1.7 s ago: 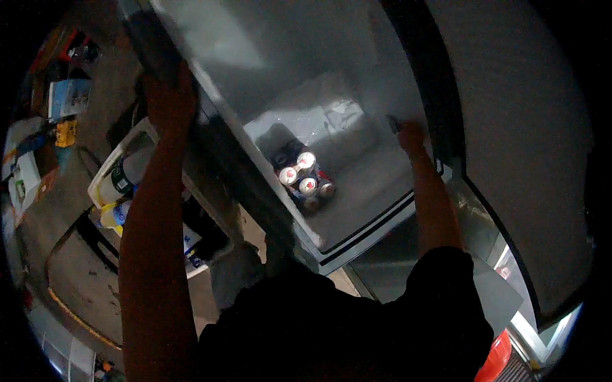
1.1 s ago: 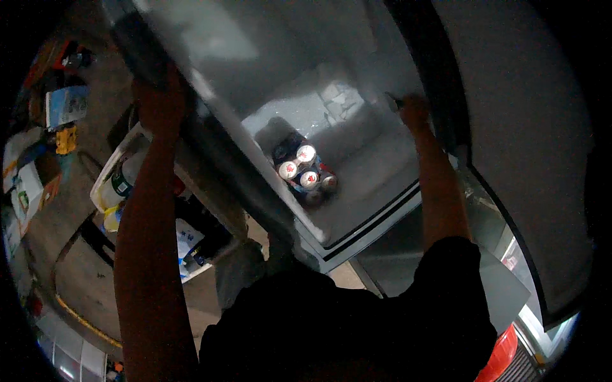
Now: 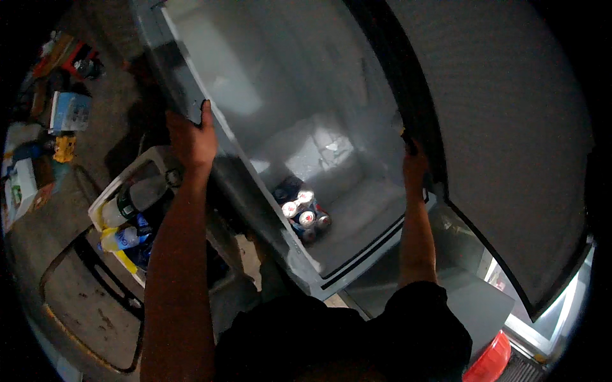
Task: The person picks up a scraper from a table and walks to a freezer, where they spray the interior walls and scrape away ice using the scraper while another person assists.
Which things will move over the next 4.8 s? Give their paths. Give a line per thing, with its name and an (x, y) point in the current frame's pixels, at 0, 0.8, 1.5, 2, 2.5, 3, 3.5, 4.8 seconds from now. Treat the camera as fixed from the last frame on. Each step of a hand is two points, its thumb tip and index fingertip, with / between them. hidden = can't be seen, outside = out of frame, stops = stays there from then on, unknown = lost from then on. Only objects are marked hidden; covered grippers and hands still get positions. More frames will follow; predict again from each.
metal scraper with black and yellow handle: (405, 137) (399, 122) (394, 103) (389, 96) (380, 65) (360, 61) (382, 93) (361, 82)
right hand: (406, 143)/(412, 138) (404, 135)/(410, 129) (400, 111)/(403, 103) (397, 102)/(400, 93) (380, 70)/(385, 66) (361, 65)/(365, 61) (389, 95)/(393, 87) (364, 90)/(369, 85)

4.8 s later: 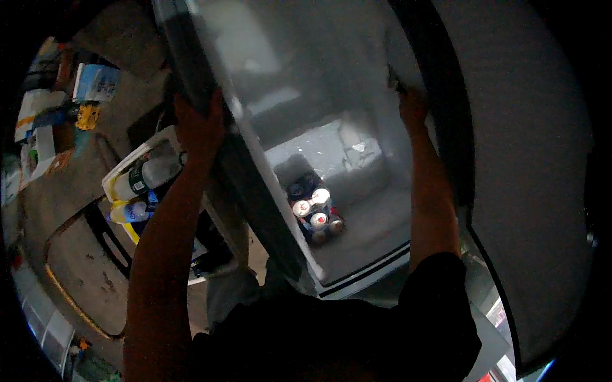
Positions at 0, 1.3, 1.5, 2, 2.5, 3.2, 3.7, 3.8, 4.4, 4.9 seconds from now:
metal scraper with black and yellow handle: (397, 82) (407, 47) (396, 32) (391, 24) (381, 44) (380, 43) (369, 57) (380, 68) (399, 111) (409, 96)
left hand: (217, 93)/(174, 95) (218, 93)/(175, 96) (215, 94)/(174, 97) (218, 95)/(176, 96) (218, 97)/(174, 99) (219, 93)/(175, 94) (220, 97)/(181, 92) (213, 104)/(177, 96) (212, 101)/(174, 98) (224, 91)/(179, 84)
right hand: (400, 92)/(405, 87) (406, 57)/(417, 51) (394, 37)/(403, 31) (386, 26)/(388, 22) (389, 51)/(393, 48) (382, 42)/(386, 40) (377, 67)/(383, 67) (374, 69)/(381, 69) (410, 121)/(412, 111) (409, 104)/(413, 100)

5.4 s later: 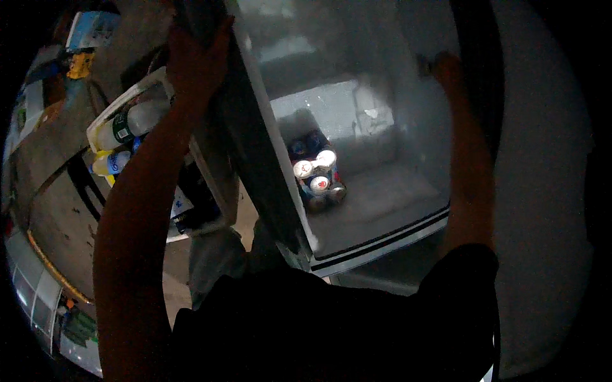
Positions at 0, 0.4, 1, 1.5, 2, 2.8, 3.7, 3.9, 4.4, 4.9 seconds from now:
metal scraper with black and yellow handle: (427, 67) (402, 93) (427, 94) (429, 114) (421, 209) (413, 216) (423, 200) (416, 198) (407, 185) (407, 203)
left hand: (231, 24)/(175, 22) (241, 27)/(192, 22) (229, 42)/(193, 20) (221, 36)/(185, 21) (226, 30)/(192, 17) (232, 28)/(203, 17) (233, 29)/(205, 19) (229, 30)/(203, 20) (222, 30)/(197, 21) (238, 28)/(213, 21)
right hand: (435, 62)/(436, 59) (413, 87)/(414, 84) (433, 99)/(434, 94) (437, 120)/(438, 114) (431, 217)/(437, 209) (418, 221)/(423, 215) (426, 203)/(435, 196) (423, 204)/(427, 197) (409, 192)/(414, 187) (412, 202)/(417, 198)

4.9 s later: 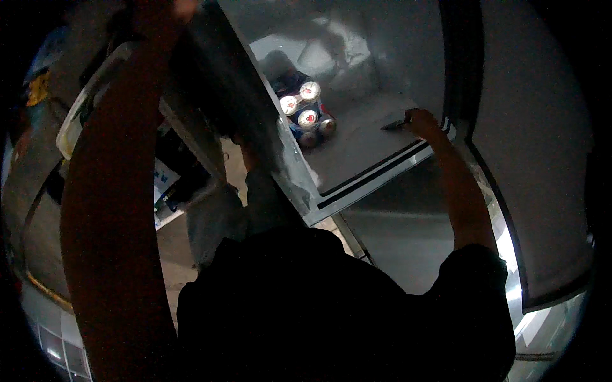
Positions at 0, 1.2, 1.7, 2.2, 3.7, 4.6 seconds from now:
metal scraper with black and yellow handle: (397, 124) (371, 132) (344, 128) (363, 114) (385, 101) (430, 123)
right hand: (402, 122)/(405, 118) (377, 131)/(381, 125) (348, 127)/(353, 120) (360, 119)/(365, 110) (381, 101)/(387, 94) (443, 128)/(448, 121)

